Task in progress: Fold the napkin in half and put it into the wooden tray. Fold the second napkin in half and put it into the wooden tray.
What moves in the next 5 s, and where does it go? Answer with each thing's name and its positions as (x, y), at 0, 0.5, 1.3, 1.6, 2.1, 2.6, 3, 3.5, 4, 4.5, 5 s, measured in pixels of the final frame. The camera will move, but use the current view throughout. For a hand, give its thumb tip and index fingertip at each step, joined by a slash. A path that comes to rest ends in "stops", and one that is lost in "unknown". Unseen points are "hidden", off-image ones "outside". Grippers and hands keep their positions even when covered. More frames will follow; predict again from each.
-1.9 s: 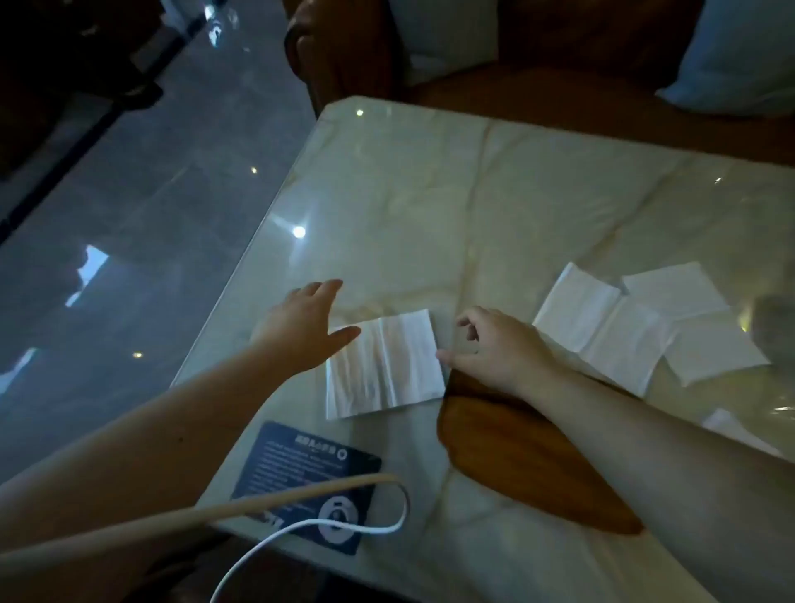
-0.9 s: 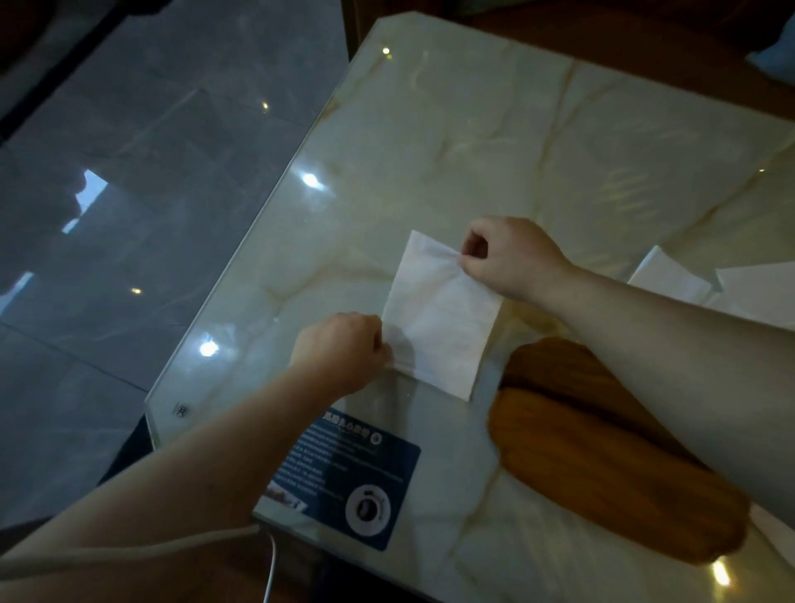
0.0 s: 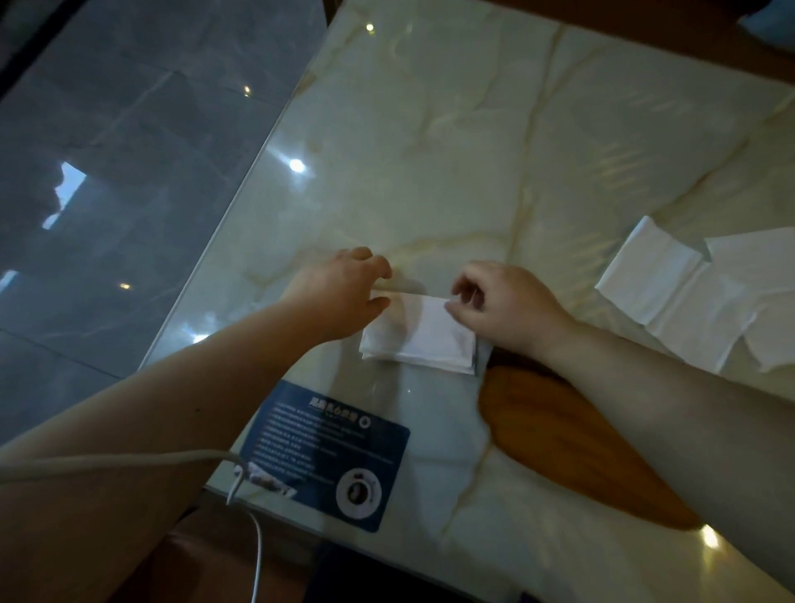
white paper napkin: (420, 332) (423, 325) (614, 409) (615, 423) stops
white paper napkin: (674, 293) (674, 293) (674, 293) (674, 293) (679, 296) (665, 300) (673, 287) (649, 275) (633, 306) (619, 309) (669, 338)
left hand: (389, 295)/(388, 271) (395, 291)/(391, 288) (590, 352)/(587, 356) (595, 355)/(583, 348) (646, 238)/(631, 217) (663, 237)/(664, 220) (620, 268)/(617, 263) (595, 280)/(591, 277) (574, 263)/(566, 265) (616, 272)/(613, 261) (659, 278)/(658, 284)
right hand: (447, 305)/(454, 294) (460, 298)/(470, 301) (677, 390)/(687, 391) (682, 398)/(695, 389) (729, 336)/(747, 365) (721, 350)/(735, 362) (772, 293)/(772, 298) (726, 233)/(722, 236) (672, 338)/(671, 332) (683, 298)/(693, 303) (750, 327)/(762, 337)

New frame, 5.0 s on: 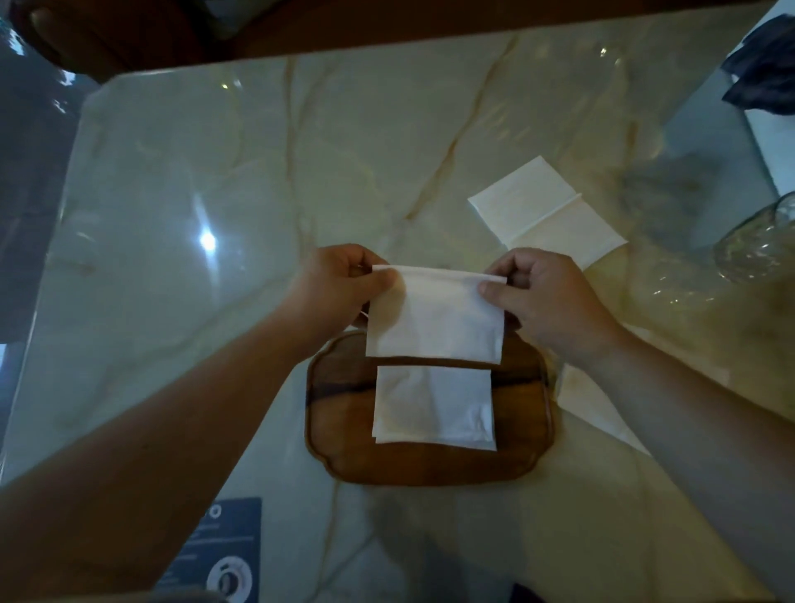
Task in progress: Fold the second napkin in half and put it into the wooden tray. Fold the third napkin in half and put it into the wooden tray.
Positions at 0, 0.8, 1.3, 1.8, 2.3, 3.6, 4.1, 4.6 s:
white paper napkin: (436, 315) (431, 405) (434, 422) stops
white paper napkin: (609, 404) (609, 404) (609, 404) (609, 404) (721, 406) (751, 410) (717, 431) (689, 434)
left hand: (390, 272)/(389, 279) (392, 368)/(391, 373) (421, 350)/(411, 332) (602, 333)/(596, 309) (615, 330)/(611, 300) (662, 343)/(689, 279) (637, 429)/(612, 400) (637, 402)/(630, 358)
right hand: (480, 282)/(486, 288) (475, 383)/(479, 384) (499, 371)/(515, 357) (702, 416)/(724, 414) (704, 452)/(724, 470) (733, 361)/(737, 356) (704, 468)/(709, 457) (696, 421)/(710, 406)

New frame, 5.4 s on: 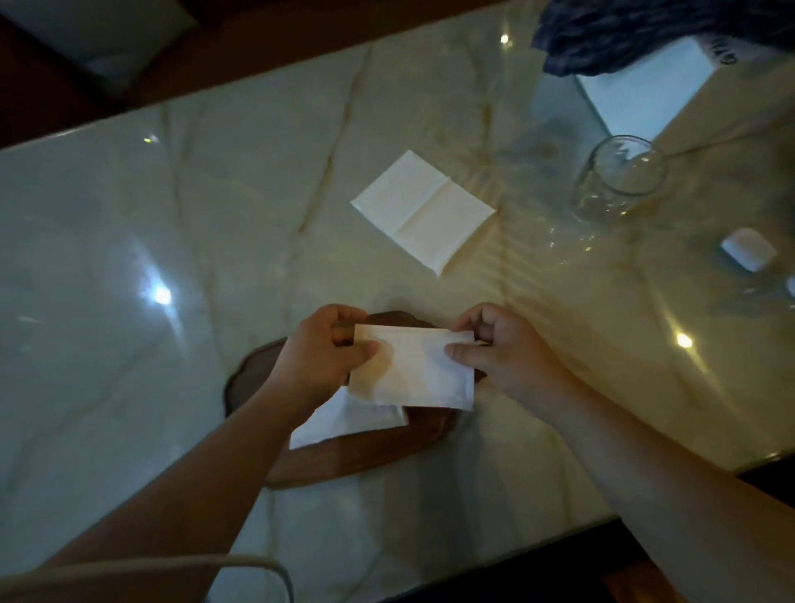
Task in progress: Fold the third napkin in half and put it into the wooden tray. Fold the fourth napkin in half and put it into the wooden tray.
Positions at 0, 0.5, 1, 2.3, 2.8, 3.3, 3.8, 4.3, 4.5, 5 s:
white paper napkin: (412, 367) (344, 400) stops
white paper napkin: (422, 210) (422, 210) (422, 210) (421, 212) (433, 223) (434, 225) (437, 228) (439, 235) (434, 234) (420, 233)
left hand: (375, 341)/(365, 315) (306, 380)/(296, 369) (311, 295)/(291, 278) (363, 182)/(370, 172) (394, 209)/(400, 205) (395, 242)/(400, 236) (407, 227)/(401, 229) (390, 215)/(389, 214) (387, 217)/(388, 218) (379, 216)/(379, 211)
right hand: (446, 351)/(452, 337) (376, 370)/(375, 364) (417, 281)/(428, 270) (434, 175)/(438, 171) (450, 182)/(449, 182) (464, 204)/(454, 195) (471, 200)/(457, 195) (439, 195)/(436, 192) (441, 204)/(433, 189) (435, 202)/(438, 196)

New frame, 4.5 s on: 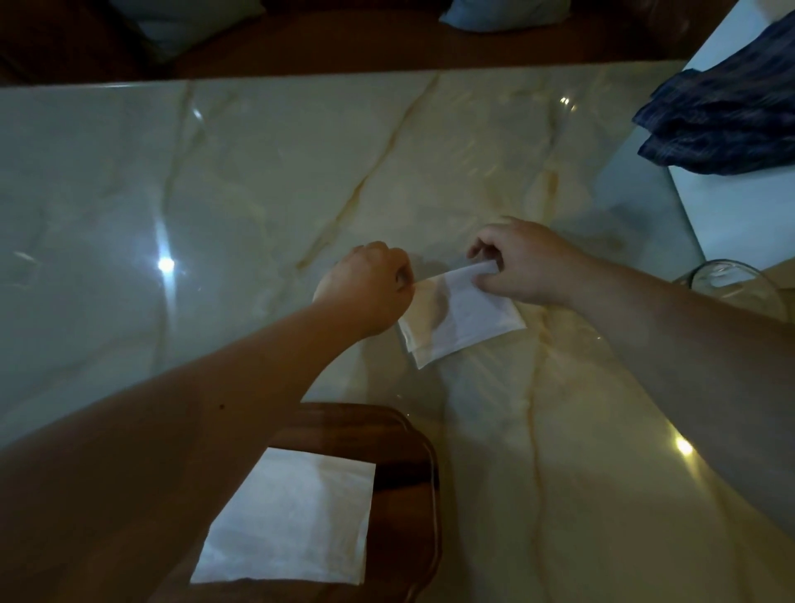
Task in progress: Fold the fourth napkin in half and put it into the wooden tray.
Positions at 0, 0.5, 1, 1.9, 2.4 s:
white paper napkin: (460, 312) (443, 313) (337, 414) (286, 522) (288, 514)
left hand: (408, 279)/(409, 279) (397, 281)/(400, 276) (277, 367)/(271, 354) (239, 452)/(235, 457) (233, 449)/(238, 446)
right hand: (478, 279)/(472, 258) (473, 280)/(478, 275) (386, 380)/(386, 363) (325, 478)/(330, 466) (338, 471)/(335, 462)

